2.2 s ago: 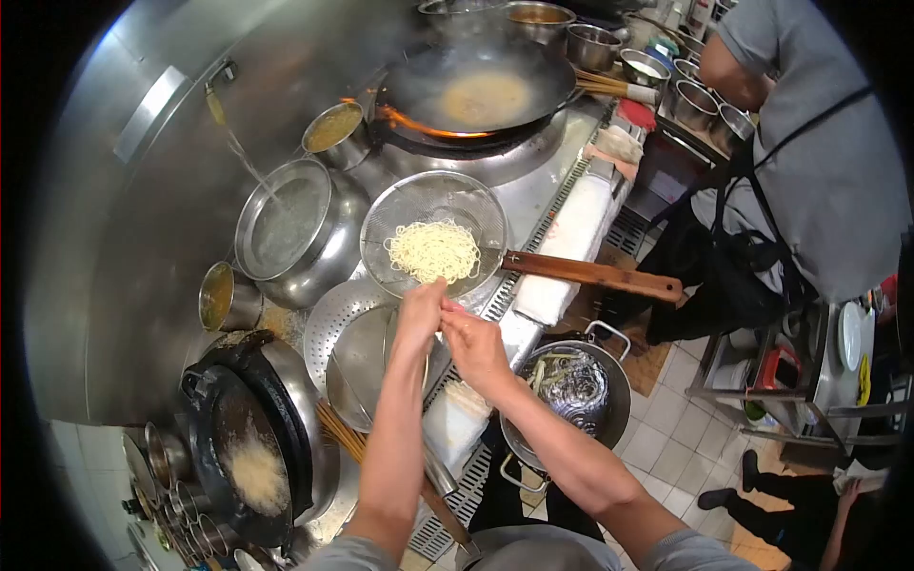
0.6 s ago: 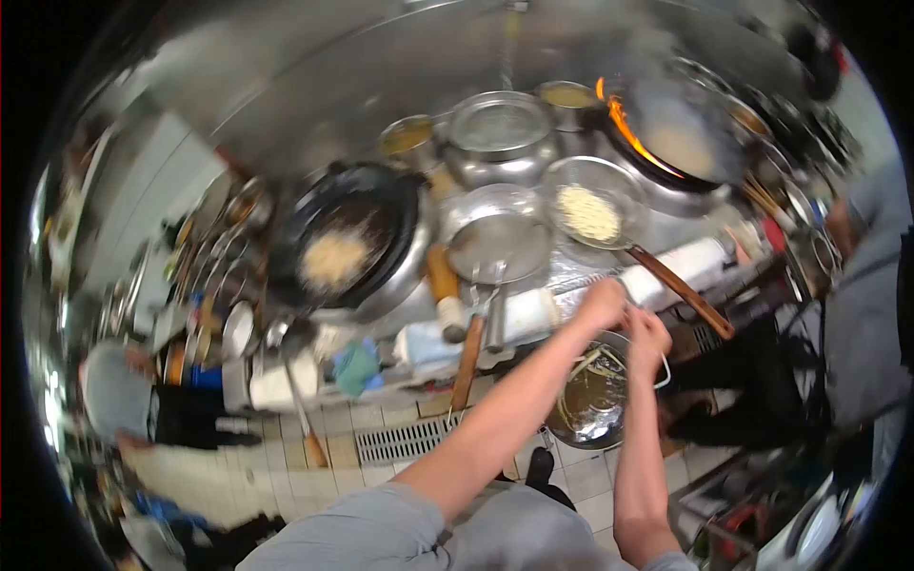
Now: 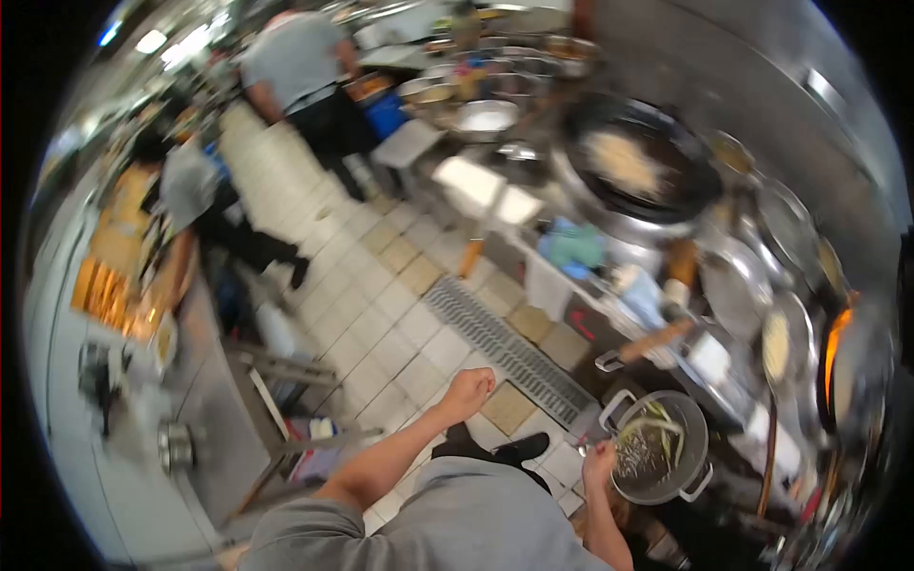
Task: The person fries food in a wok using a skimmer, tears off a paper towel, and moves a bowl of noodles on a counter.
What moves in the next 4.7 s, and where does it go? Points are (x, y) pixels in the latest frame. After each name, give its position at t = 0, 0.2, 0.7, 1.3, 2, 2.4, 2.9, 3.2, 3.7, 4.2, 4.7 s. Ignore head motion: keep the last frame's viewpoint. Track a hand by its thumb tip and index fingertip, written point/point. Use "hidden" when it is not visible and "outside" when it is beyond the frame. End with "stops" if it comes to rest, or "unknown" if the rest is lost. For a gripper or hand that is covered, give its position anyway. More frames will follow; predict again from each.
fine-mesh skimmer with wooden handle: (724, 297) (724, 297) (724, 297) (724, 297) (730, 291) (817, 230) (787, 175) (772, 185) (688, 143) (618, 122) (739, 213)
white hand towel: (547, 288) (547, 288) (547, 299) (530, 316) (547, 290) stops
left hand: (493, 385)/(495, 390) (413, 392)/(417, 390) (351, 445)/(351, 435) (475, 368)/(482, 365) (387, 434)/(386, 430) (389, 451)/(392, 453) (384, 439)/(387, 437) (383, 467)/(384, 468) (370, 456)/(377, 462) (379, 467)/(381, 472) (368, 475)/(366, 479)
right hand: (600, 449)/(600, 448) (560, 334)/(567, 324) (518, 331)/(528, 322) (497, 356)/(498, 358) (648, 338)/(654, 345) (737, 327)/(766, 323) (736, 277)/(758, 266) (725, 262)/(741, 251) (671, 190)/(672, 191) (622, 161)/(618, 168) (707, 263)/(710, 264)

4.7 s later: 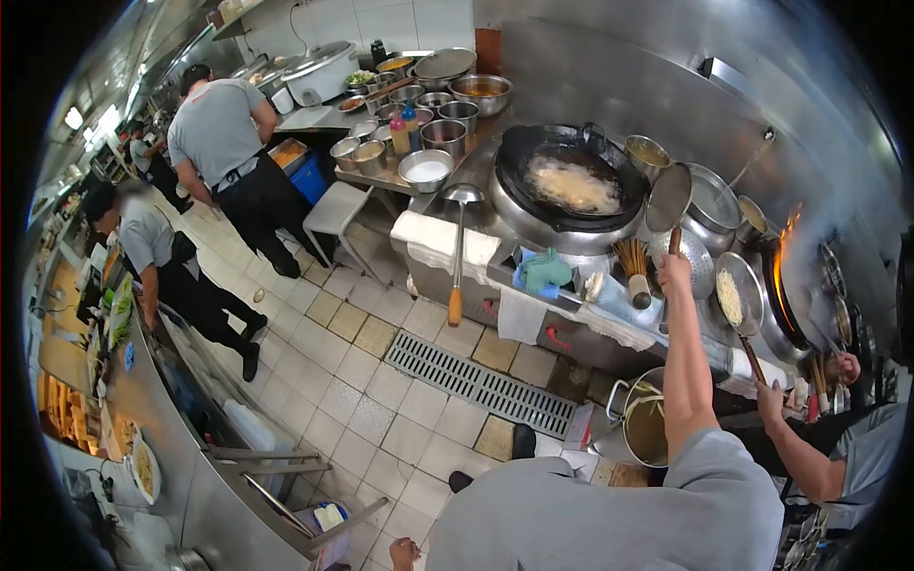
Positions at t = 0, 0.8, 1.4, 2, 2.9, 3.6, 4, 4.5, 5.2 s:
fine-mesh skimmer with wooden handle: (670, 203) (568, 174) (587, 142) (578, 169) (599, 146) (578, 164) (615, 157) (685, 169) (571, 156)
left hand: (412, 543)/(411, 547) (417, 546)/(420, 545) (408, 537)/(409, 532) (413, 538)/(414, 536) (411, 524)/(409, 516) (411, 521)/(409, 514) (410, 510)/(409, 504) (412, 513)/(414, 510) (439, 528)/(434, 521)
right hand: (664, 253)/(667, 253) (590, 215)/(591, 223) (610, 209)/(612, 207) (594, 213)/(599, 223) (631, 214)/(634, 213) (605, 215)/(609, 220) (643, 224)/(647, 228) (680, 241)/(687, 232) (609, 210)/(611, 213)

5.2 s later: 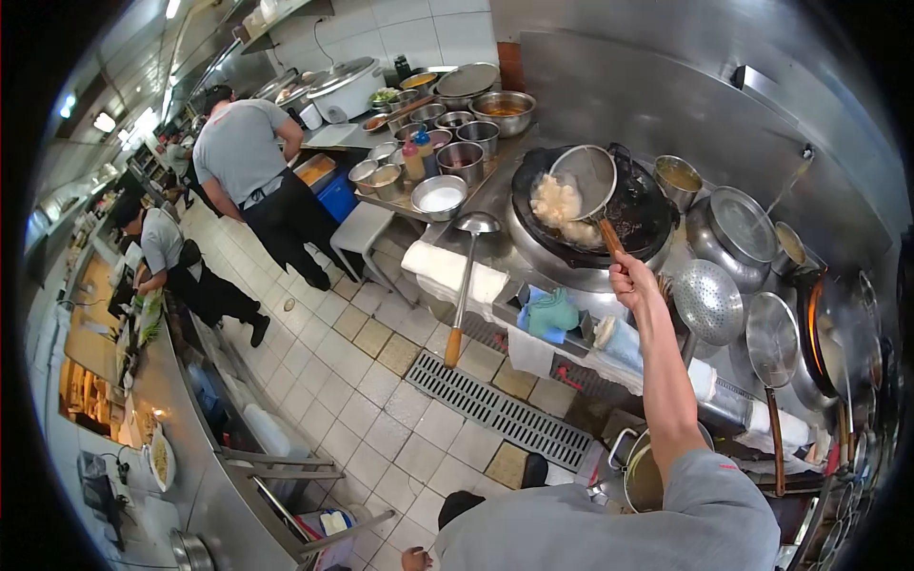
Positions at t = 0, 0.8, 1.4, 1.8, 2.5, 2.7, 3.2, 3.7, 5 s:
fine-mesh skimmer with wooden handle: (586, 186) (658, 181) (655, 177) (720, 216) (707, 307) stops
white hand towel: (530, 355) (530, 355) (530, 355) (530, 355) (530, 355) (523, 354) (524, 389) (516, 375) hidden
left hand: (425, 552)/(422, 545) (399, 534)/(398, 528) (398, 536)/(397, 534) (397, 531)/(398, 533) (385, 545)/(382, 544) (397, 566)/(388, 561) outside/(389, 565) (333, 510)/(332, 504) (254, 400)/(257, 401)
right hand: (617, 254)/(620, 257) (662, 254)/(667, 254) (668, 262)/(670, 269) (690, 317)/(703, 302) (550, 397)/(562, 384) (524, 356)/(536, 349) (492, 418)/(502, 408) (457, 399)/(465, 401) (349, 371)/(358, 371)

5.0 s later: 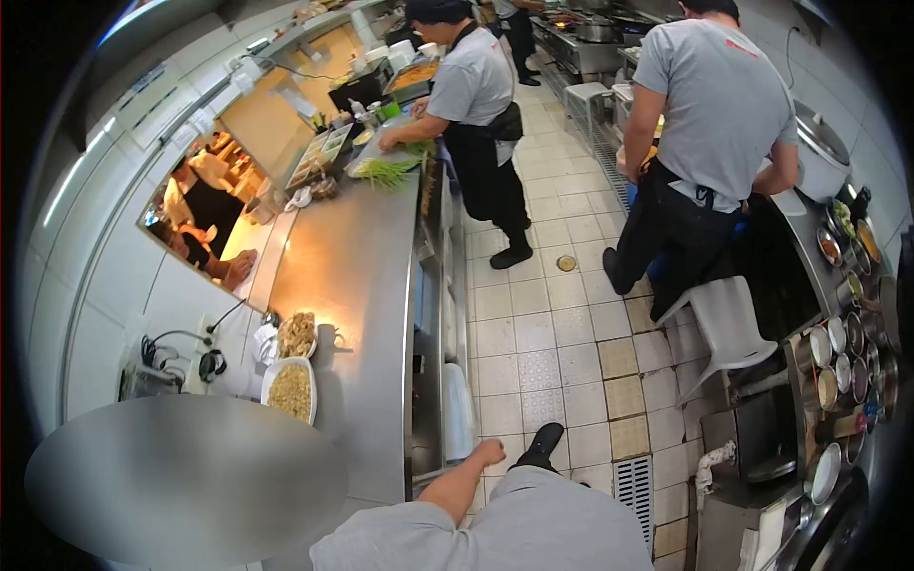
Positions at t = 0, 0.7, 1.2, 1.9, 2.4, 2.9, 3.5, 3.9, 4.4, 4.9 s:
left hand: (501, 455)/(500, 451) (537, 399)/(540, 394) (571, 387)/(575, 382) (552, 408)/(552, 407) (588, 438)/(590, 432) (607, 484)/(612, 481) (610, 493)/(614, 488) (603, 474)/(610, 471) (584, 466)/(589, 462) (589, 477)/(596, 472)
right hand: (646, 569)/outside outside (537, 565)/(535, 569) outside outside outside outside outside stops

